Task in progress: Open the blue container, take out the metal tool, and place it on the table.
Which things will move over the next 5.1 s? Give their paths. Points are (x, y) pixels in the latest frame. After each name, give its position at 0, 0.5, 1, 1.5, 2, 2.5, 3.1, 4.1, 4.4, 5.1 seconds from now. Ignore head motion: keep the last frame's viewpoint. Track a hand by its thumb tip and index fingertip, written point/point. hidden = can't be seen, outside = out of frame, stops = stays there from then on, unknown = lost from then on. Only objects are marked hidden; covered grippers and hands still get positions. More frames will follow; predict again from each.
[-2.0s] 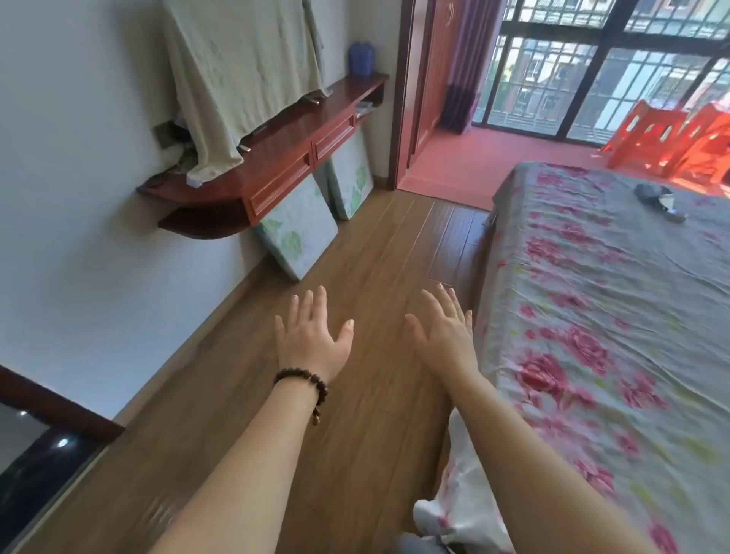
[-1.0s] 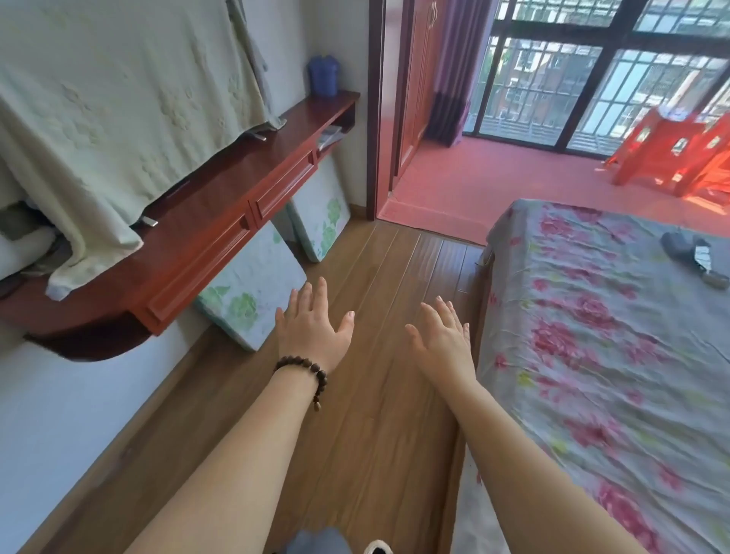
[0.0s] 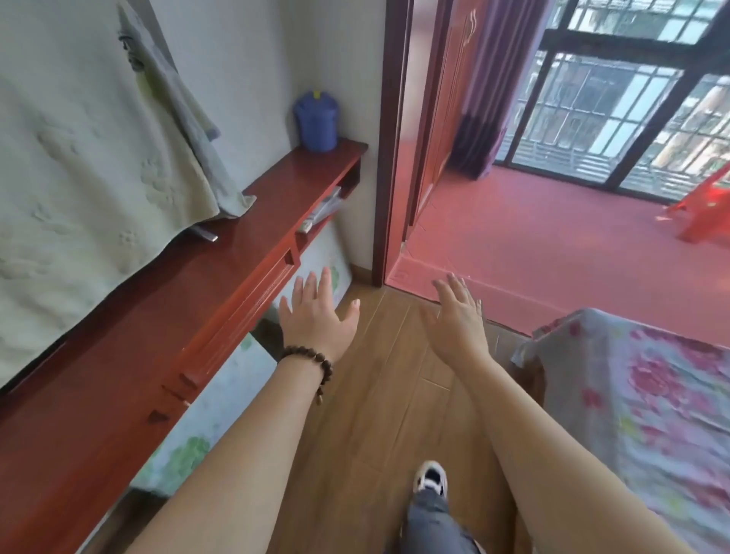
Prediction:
blue lid with yellow knob: (317, 102) (317, 102) (317, 102) (317, 102) (321, 98) (301, 101) (303, 161) (295, 159) stops
dark pen-shaped metal tool: hidden hidden hidden hidden hidden (318, 106) (318, 106) (318, 93) (318, 89) (287, 107)
left hand: (355, 297)/(324, 262) (366, 168)/(339, 149) (339, 126)/(314, 113) (317, 99)/(298, 91) (320, 98)/(312, 95) (297, 99)/(293, 98) (299, 155)/(295, 159) (317, 101)/(315, 93) (315, 87)/(313, 80) (276, 101)/(268, 94)
right hand: (424, 302)/(434, 277) (420, 171)/(422, 159) (377, 129)/(376, 120) (340, 105)/(342, 97) (328, 106)/(332, 94) (328, 107)/(332, 97) (329, 110)/(333, 99) (329, 107)/(332, 95) (329, 107)/(332, 95) (308, 112)/(302, 103)

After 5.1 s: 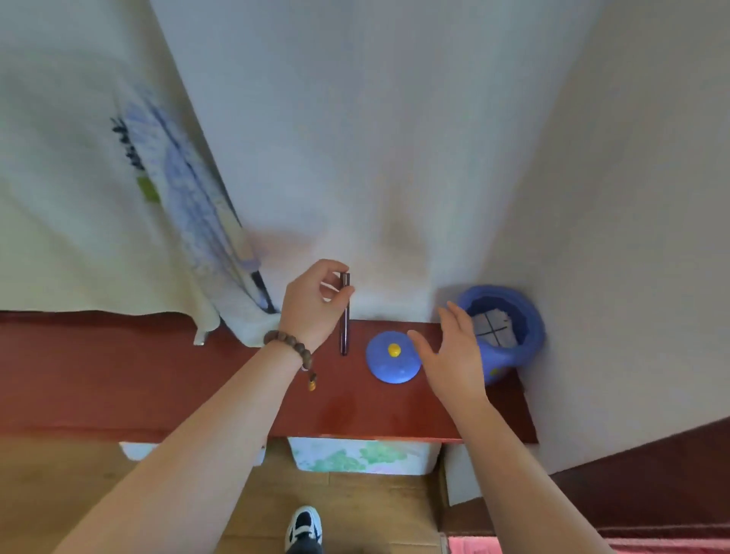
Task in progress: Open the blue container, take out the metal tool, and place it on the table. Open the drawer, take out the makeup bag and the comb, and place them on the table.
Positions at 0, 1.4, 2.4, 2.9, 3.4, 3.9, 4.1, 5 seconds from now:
blue lid with yellow knob: (394, 356) (394, 356) (397, 355) (503, 308) (508, 319) (501, 319) (496, 315) (496, 315)
dark pen-shaped metal tool: (344, 313) (189, 360) (183, 378) stops
left hand: (351, 288)/(348, 271) (196, 356)/(192, 339) (392, 349)/(393, 341) (500, 304)/(500, 292) (504, 308)/(503, 302) (504, 320)/(501, 296) (488, 316)/(479, 285) (119, 409)/(113, 383)
right hand: (413, 331)/(437, 306) (263, 368)/(285, 344) (484, 358)/(529, 331) (488, 350)/(538, 332) (489, 348)/(537, 332) (490, 349)/(538, 329) (490, 345)/(539, 325) (187, 410)/(218, 377)

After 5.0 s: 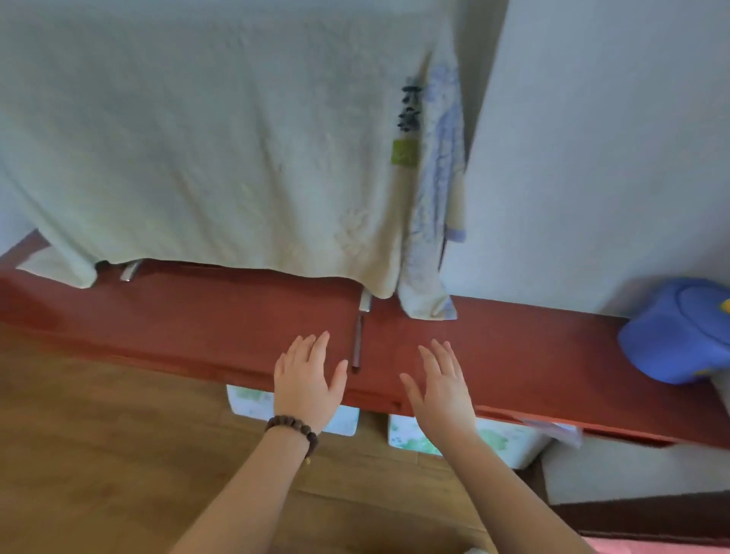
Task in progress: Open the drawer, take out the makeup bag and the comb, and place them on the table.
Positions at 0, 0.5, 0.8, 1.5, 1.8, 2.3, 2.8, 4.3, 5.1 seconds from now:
red-fronted wooden drawer: (336, 399) (336, 399) (336, 399) (314, 393) (319, 402) (303, 430) (291, 454) (271, 456) (271, 456)
cream makeup bag: hidden hidden hidden hidden hidden (198, 430) (198, 430) (223, 425) (267, 312)
small cream comb: hidden hidden hidden hidden hidden (290, 415) (290, 415) (285, 435) (314, 322)
left hand: (344, 359)/(326, 335) (219, 387)/(215, 359) (227, 390)/(205, 370) (237, 380)/(194, 366) (223, 396)/(188, 386) (186, 470)/(147, 446) (160, 528)/(128, 486) (231, 443)/(220, 428) (268, 322)/(260, 313)
right hand: (404, 368)/(422, 341) (295, 397)/(322, 375) (333, 410)/(355, 404) (380, 406)/(397, 412) (385, 432)/(406, 435) (368, 515)/(403, 505) outside (280, 439)/(291, 428) (320, 324)/(324, 312)

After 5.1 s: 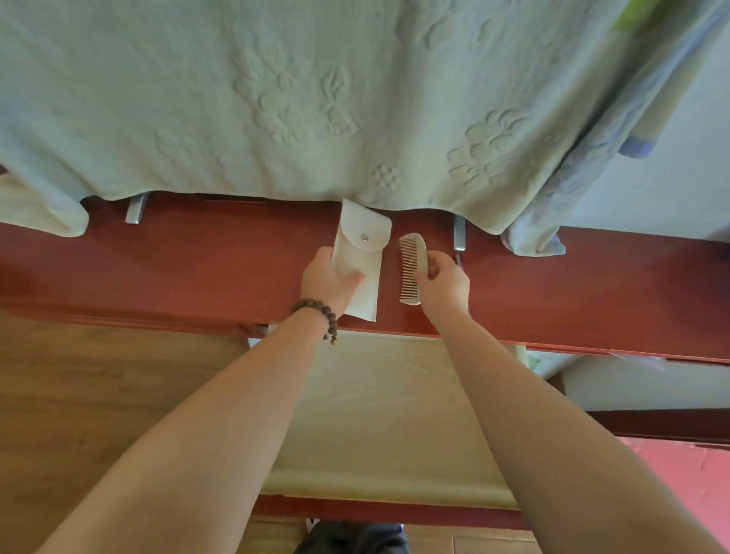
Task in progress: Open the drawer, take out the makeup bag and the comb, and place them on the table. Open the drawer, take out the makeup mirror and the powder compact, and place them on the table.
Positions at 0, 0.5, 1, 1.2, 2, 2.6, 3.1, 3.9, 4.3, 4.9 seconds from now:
red-fronted wooden drawer: (390, 425) (390, 425) (390, 425) (390, 425) (394, 410) (396, 359) (396, 351) (385, 343) (397, 341) (397, 341)
left hand: (359, 272)/(341, 260) (353, 279)/(321, 254) (342, 329)/(318, 294) (337, 416)/(313, 371) (350, 547)/(332, 490) (333, 430)/(340, 367) (373, 362)/(283, 356) (350, 350)/(294, 326) (298, 386)/(266, 351) (97, 373)/(69, 338)
right hand: (424, 270)/(422, 255) (411, 276)/(423, 275) (432, 349)/(454, 318) (437, 429)/(467, 391) outside/(454, 504) (440, 435)/(445, 375) (429, 370)/(507, 377) (441, 351)/(494, 346) (346, 389)/(367, 349) (190, 379)/(220, 339)

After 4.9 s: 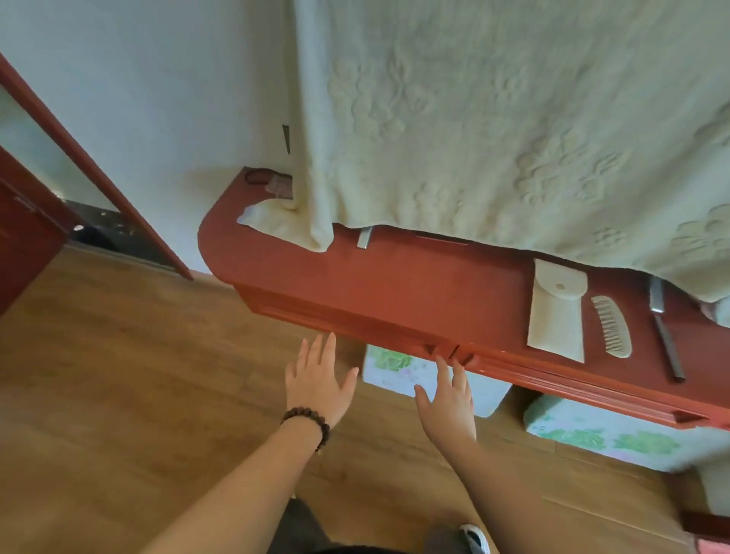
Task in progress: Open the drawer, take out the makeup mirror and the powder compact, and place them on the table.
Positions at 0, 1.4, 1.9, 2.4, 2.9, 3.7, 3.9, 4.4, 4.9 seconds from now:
red-fronted wooden drawer: (342, 324) (332, 330) (323, 355) (313, 377) (306, 385) (318, 387) stops
thin silver stick: hidden hidden (230, 335) (230, 335) (230, 335) (230, 335) (238, 315) (241, 332) (270, 265)
yellow hand mirror: hidden hidden (322, 362) (322, 362) (322, 362) (322, 362) (323, 364) (314, 359) (346, 305)
left hand: (354, 362)/(330, 330) (266, 311)/(229, 302) (237, 363)/(199, 353) (213, 412)/(173, 397) (209, 411)/(166, 377) (271, 372)/(258, 352) (266, 366)/(264, 360) (264, 380)/(265, 376) (291, 317)/(291, 312)
right hand: (418, 383)/(439, 354) (397, 350)/(455, 352) (411, 405)/(446, 418) (400, 461)/(441, 479) (386, 464)/(447, 463) (313, 396)/(348, 387) (323, 397)/(340, 393) (308, 395)/(311, 398) (327, 343)/(337, 345)

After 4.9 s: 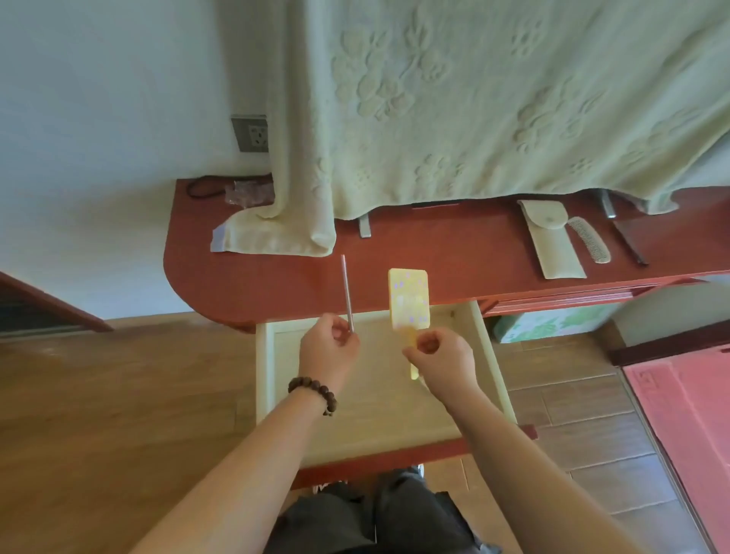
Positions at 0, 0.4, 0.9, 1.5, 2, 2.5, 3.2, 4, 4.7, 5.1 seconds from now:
red-fronted wooden drawer: (382, 394) (382, 394) (382, 394) (382, 394) (382, 394) (382, 394) (382, 394) (382, 394) (380, 363) (377, 343)
thin silver stick: (347, 294) (396, 236) (396, 239) (392, 249) stops
yellow hand mirror: (409, 303) (432, 233) (433, 236) stops
round white powder compact: (436, 368) (436, 368) (436, 368) (436, 368) (436, 368) (476, 284) (480, 236) (486, 240) stops
left hand: (351, 335)/(349, 330) (393, 271)/(390, 270) (399, 263)/(389, 266) (400, 266)/(380, 261) (397, 288)/(352, 254) (397, 287)/(353, 254) (398, 285)/(351, 255) (388, 452)/(350, 405) (362, 457)/(342, 400) (351, 412)/(337, 355)
right hand: (407, 347)/(416, 345) (431, 268)/(442, 270) (438, 261)/(447, 260) (428, 262)/(444, 253) (421, 390)/(422, 334) (461, 296)/(478, 259) (468, 244)/(476, 217) (442, 436)/(465, 387) (435, 444)/(431, 384) (428, 400)/(423, 341)

